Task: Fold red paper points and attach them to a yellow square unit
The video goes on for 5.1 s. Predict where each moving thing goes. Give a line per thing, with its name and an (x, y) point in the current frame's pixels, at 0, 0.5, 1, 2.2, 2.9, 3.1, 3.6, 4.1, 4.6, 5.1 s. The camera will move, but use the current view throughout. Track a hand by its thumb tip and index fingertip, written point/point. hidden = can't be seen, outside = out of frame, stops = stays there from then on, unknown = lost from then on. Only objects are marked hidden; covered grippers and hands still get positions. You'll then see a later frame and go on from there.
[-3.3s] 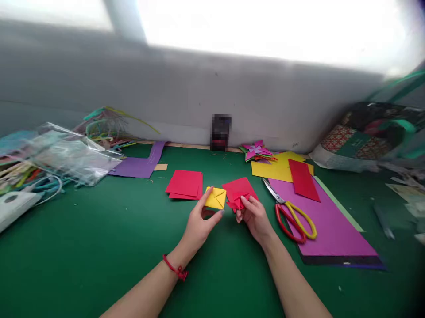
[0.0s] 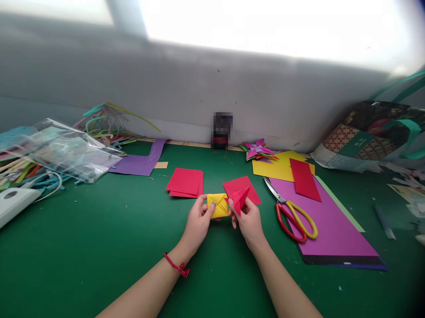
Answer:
left hand: (216, 203)/(215, 198) (216, 203)/(216, 198) (217, 204)/(216, 199) (221, 208)/(222, 215) (217, 204)/(216, 195) (218, 205)/(217, 197) (219, 205)/(218, 198) (218, 204)/(216, 199) (219, 205)/(217, 203) (219, 206)/(218, 203)
right hand: (232, 202)/(232, 206) (229, 203)/(231, 206) (230, 206)/(233, 210) (225, 211)/(230, 217) (232, 203)/(233, 208) (232, 203)/(233, 208) (231, 204)/(233, 209) (229, 207)/(232, 210) (229, 208)/(235, 213) (229, 207)/(233, 214)

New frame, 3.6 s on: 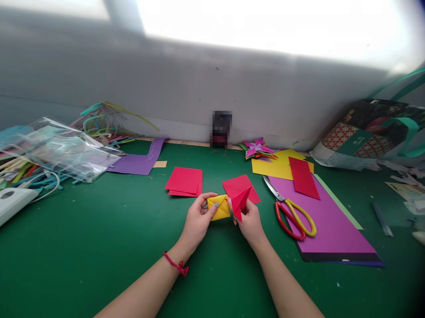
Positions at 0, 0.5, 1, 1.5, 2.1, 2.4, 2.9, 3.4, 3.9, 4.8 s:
yellow folded paper square unit: (218, 208) (217, 210) (217, 211) (217, 211) (216, 208) (218, 212) (217, 210) (218, 212) (217, 196) (212, 200)
red folded paper point: (239, 202) (240, 204) (241, 205) (239, 205) (233, 201) (232, 203) (229, 199) (227, 199) (232, 206) (232, 201)
left hand: (218, 204)/(217, 196) (217, 202)/(216, 198) (218, 204)/(217, 202) (219, 204)/(217, 202) (216, 202)/(217, 197) (220, 205)/(222, 201) (218, 204)/(220, 200) (220, 206)/(220, 203) (214, 204)/(223, 203) (209, 196)/(202, 183)
right hand: (231, 203)/(232, 208) (228, 206)/(232, 209) (228, 207)/(234, 212) (228, 206)/(233, 213) (231, 203)/(230, 206) (229, 204)/(227, 206) (231, 204)/(231, 208) (231, 202)/(235, 209) (235, 205)/(232, 187) (233, 202)/(227, 198)

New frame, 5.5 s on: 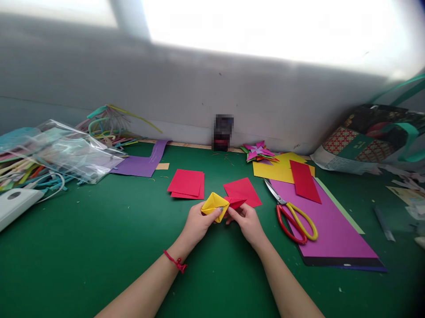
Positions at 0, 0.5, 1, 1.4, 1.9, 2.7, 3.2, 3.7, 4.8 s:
left hand: (221, 209)/(220, 209) (220, 210)/(221, 206) (219, 207)/(219, 202) (218, 207)/(219, 203) (218, 207)/(219, 203) (220, 205)/(218, 199) (223, 208)/(224, 202) stops
right hand: (229, 208)/(226, 205) (230, 211)/(229, 215) (229, 211)/(231, 217) (233, 211)/(234, 218) (232, 212)/(235, 219) (229, 207)/(230, 210) (229, 207)/(234, 216) (231, 203)/(235, 212) (231, 204)/(232, 211)

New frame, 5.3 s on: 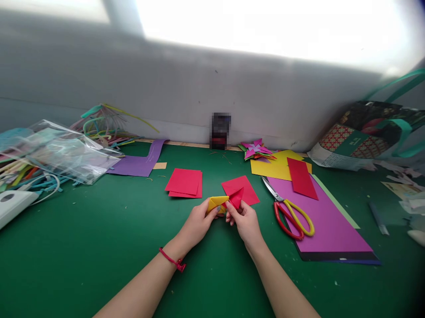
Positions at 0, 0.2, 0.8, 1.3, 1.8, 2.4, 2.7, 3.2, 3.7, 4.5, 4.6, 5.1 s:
red folded paper point: (235, 199) (235, 200) (233, 199) (230, 198) (232, 198) (233, 198) (232, 198) (233, 198) (232, 197) (229, 195) (231, 195) (226, 200)
left hand: (219, 207)/(224, 205) (218, 208)/(223, 206) (219, 208)/(223, 215) (218, 209)/(217, 219) (223, 212)/(227, 212) (222, 207)/(225, 207) (216, 201)/(220, 209) (217, 205)/(219, 213) (219, 205)/(220, 214) (216, 202)/(218, 200) (217, 205)/(219, 196) (218, 213)/(220, 204)
right hand: (228, 203)/(229, 208) (228, 203)/(229, 209) (228, 205)/(226, 208) (231, 203)/(236, 216) (231, 203)/(234, 213) (231, 205)/(235, 210) (230, 206)/(235, 211) (230, 204)/(236, 213) (230, 204)/(235, 212) (228, 206)/(228, 211) (230, 206)/(228, 211) (224, 210)/(224, 213)

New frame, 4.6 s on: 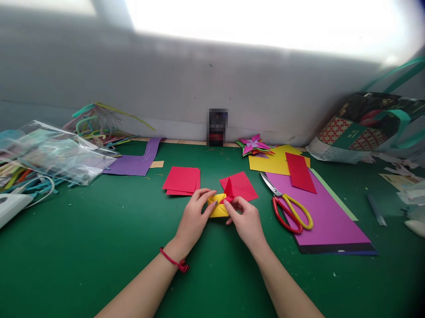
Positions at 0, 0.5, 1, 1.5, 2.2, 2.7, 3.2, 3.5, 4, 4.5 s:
red folded paper point: (228, 192) (224, 196) (224, 196) (223, 195) (224, 193) (228, 196) (227, 195) (231, 198) stops
left hand: (215, 201)/(217, 193) (216, 209)/(218, 201) (216, 211)/(218, 202) (216, 209)/(218, 200) (216, 210)/(217, 199) (219, 205)/(216, 205) (216, 203)/(216, 204) (218, 205)/(221, 205) (217, 206)/(223, 206) (219, 204)/(225, 199)
right hand: (228, 202)/(227, 207) (222, 206)/(222, 210) (222, 205)/(223, 211) (223, 203)/(222, 209) (228, 200)/(224, 208) (229, 201)/(231, 209) (229, 201)/(229, 208) (234, 200)/(238, 211) (232, 201)/(234, 212) (233, 201)/(227, 203)

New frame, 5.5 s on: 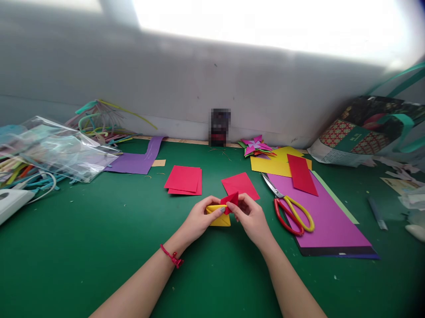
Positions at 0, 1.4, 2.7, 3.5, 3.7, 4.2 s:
right hand: (231, 205)/(231, 206) (227, 209)/(232, 213) (232, 205)/(235, 216) (231, 203)/(233, 216) (232, 203)/(234, 215) (229, 204)/(230, 215)

